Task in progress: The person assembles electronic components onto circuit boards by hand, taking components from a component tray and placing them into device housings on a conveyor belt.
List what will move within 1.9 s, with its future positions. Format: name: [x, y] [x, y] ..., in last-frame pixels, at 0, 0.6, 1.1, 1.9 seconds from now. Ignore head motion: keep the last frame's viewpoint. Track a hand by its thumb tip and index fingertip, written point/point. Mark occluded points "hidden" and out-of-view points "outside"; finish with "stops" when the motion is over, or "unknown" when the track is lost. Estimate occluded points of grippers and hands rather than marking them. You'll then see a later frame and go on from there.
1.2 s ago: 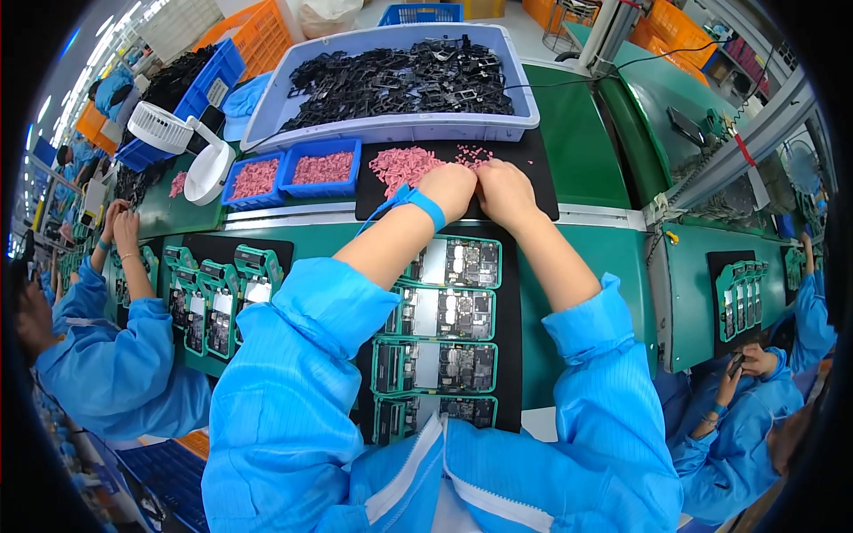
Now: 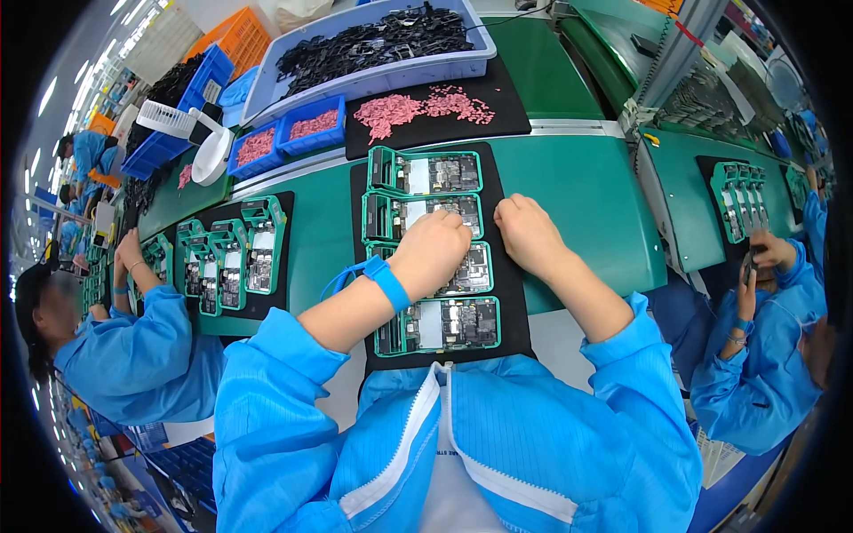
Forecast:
left hand: [455, 250]/[456, 246] [458, 259]/[454, 258] [404, 266]/[407, 254] [210, 271]/[205, 264]
right hand: [501, 220]/[504, 218] [505, 224]/[507, 222] [487, 306]/[490, 301] [526, 203]/[525, 185]

